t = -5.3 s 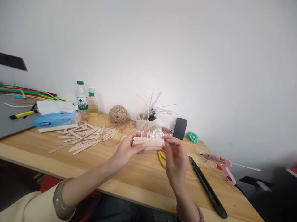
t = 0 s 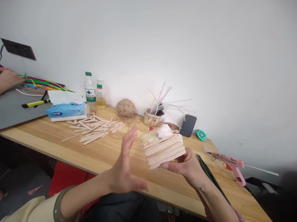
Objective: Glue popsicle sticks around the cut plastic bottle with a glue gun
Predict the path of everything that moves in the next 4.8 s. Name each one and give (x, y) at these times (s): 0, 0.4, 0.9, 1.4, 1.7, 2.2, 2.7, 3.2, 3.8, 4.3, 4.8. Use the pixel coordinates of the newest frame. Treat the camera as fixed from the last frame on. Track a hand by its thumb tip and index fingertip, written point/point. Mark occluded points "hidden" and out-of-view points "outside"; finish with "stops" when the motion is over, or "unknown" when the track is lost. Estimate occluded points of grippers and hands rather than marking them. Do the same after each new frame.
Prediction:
cut clear plastic bottle with popsicle sticks: (162, 148) (161, 148) (160, 147) (162, 146) (164, 145) (163, 146) (163, 146) (153, 133) (150, 135) (148, 147) (145, 145)
left hand: (150, 180)/(137, 133) (150, 155)/(145, 130) (151, 154)/(143, 131) (152, 155)/(147, 130) (142, 142)/(149, 129) (148, 139)/(155, 139) (151, 141)/(151, 139) (148, 142)/(136, 131) (140, 136)/(147, 131) (141, 146)/(150, 139) (126, 121)/(130, 119)
right hand: (160, 167)/(158, 156) (155, 170)/(155, 163) (155, 167)/(154, 159) (157, 165)/(157, 155) (158, 163)/(157, 153) (159, 160)/(162, 158) (162, 158)/(159, 147) (159, 149)/(157, 150) (167, 140)/(164, 135) (156, 149)/(148, 146) (160, 148)/(155, 137)

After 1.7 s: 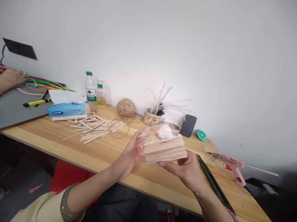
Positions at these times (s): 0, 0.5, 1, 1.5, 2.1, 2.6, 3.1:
cut clear plastic bottle with popsicle sticks: (163, 144) (162, 145) (163, 145) (153, 133) (150, 135) (148, 146) (145, 144)
left hand: (142, 141)/(149, 128) (148, 138)/(155, 139) (151, 140)/(151, 139) (148, 142)/(136, 130) (140, 136)/(147, 130) (141, 146)/(149, 139) (126, 121)/(130, 119)
right hand: (157, 162)/(156, 153) (159, 159)/(162, 157) (161, 157)/(159, 147) (159, 149)/(157, 149) (167, 140)/(164, 134) (156, 149)/(148, 145) (160, 147)/(155, 137)

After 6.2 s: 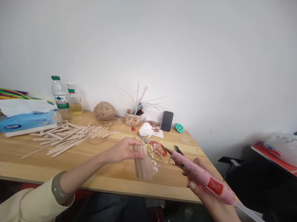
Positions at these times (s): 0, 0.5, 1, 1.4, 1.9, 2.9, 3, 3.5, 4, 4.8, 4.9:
cut clear plastic bottle with popsicle sticks: (148, 160) (149, 161) (149, 162) (148, 161) (149, 159) (147, 151) (147, 151) (145, 148) stops
pink hot glue gun: (202, 178) (183, 173) (181, 172) (180, 175) (180, 178) (179, 180) (179, 180) (179, 182) (180, 183) stops
left hand: (145, 157)/(145, 154) (151, 158)/(149, 156) (151, 160)/(150, 157) (150, 160)/(146, 158) (149, 155)/(147, 153) (144, 149)/(144, 146) (144, 149)/(144, 146) (142, 146)/(142, 143) stops
right hand: (184, 177)/(179, 161) (170, 174)/(164, 158) (168, 174)/(162, 161) (167, 175)/(164, 171) (167, 178)/(164, 172) (167, 181)/(174, 190) (167, 181)/(174, 190) (169, 183)/(168, 184) (170, 183)/(164, 176) (170, 183)/(169, 181) (170, 182)/(172, 184)

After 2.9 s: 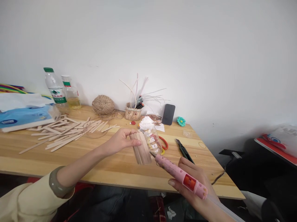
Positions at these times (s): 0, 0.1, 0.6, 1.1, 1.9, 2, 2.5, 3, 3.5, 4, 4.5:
cut clear plastic bottle with popsicle sticks: (146, 146) (146, 146) (145, 143) (144, 142) (144, 142) (145, 143) (145, 142) (149, 153) (149, 161) (149, 154) (147, 146)
pink hot glue gun: (180, 176) (180, 176) (181, 178) (181, 179) (183, 179) (183, 179) (184, 182) (182, 175) (182, 174) (182, 179) (182, 181)
left hand: (143, 144)/(144, 140) (143, 144)/(144, 141) (141, 141)/(142, 138) (139, 139)/(140, 136) (139, 140)/(140, 136) (140, 141)/(141, 137) (140, 138)/(141, 135) (147, 150)/(147, 147) (149, 158)/(146, 156) (146, 151)/(146, 146) (143, 144)/(144, 141)
right hand: (167, 176)/(175, 185) (168, 177)/(175, 185) (169, 178)/(169, 179) (170, 178)/(165, 171) (171, 179)/(170, 176) (171, 177)/(173, 180) (172, 180)/(175, 184) (169, 175)/(169, 173) (169, 172)/(176, 179) (169, 178)/(170, 178) (170, 178)/(180, 188)

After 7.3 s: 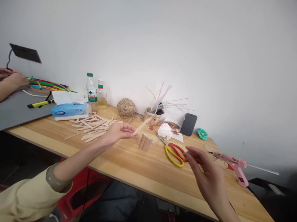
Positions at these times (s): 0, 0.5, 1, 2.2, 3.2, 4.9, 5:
cut clear plastic bottle with popsicle sticks: (149, 143) (149, 143) (149, 143) (148, 142) (148, 142) (151, 138) (151, 133)
wooden popsicle stick: (142, 126) (151, 147) (154, 145) (151, 145) (151, 144) (154, 139) (152, 132)
left hand: (136, 136)/(135, 131) (145, 154)/(149, 151) (141, 136)/(145, 135) (147, 139)/(152, 140) (147, 139)/(153, 141) (152, 135)/(150, 138) (151, 131)/(149, 132)
right hand: (189, 155)/(186, 151) (161, 137)/(158, 137) (159, 141)/(159, 141) (155, 142)/(155, 144) (155, 141)/(154, 142) (161, 135)/(161, 131) (169, 130)/(170, 128)

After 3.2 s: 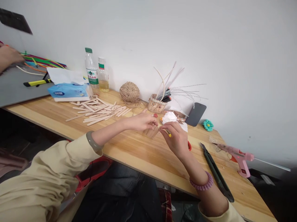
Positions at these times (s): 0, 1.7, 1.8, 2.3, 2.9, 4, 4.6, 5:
cut clear plastic bottle with popsicle sticks: (153, 129) (157, 126) (157, 120) (164, 122) (165, 121) (164, 121) (159, 118) (159, 119)
wooden popsicle stick: (156, 132) (159, 126) (158, 119) (164, 117) (163, 121) (160, 122) (156, 120) (156, 123)
left hand: (152, 126)/(158, 128) (158, 123)/(155, 125) (158, 118)/(155, 119) (164, 115)/(161, 114) (162, 115)/(162, 119) (160, 113)/(159, 121) (157, 117)/(153, 117) (157, 120)/(153, 120)
right hand: (161, 128)/(160, 130) (169, 123)/(168, 119) (178, 118)/(179, 116) (178, 119)/(177, 116) (176, 123)/(177, 116) (171, 127)/(178, 117) (185, 120)/(179, 116) (166, 129)/(173, 129)

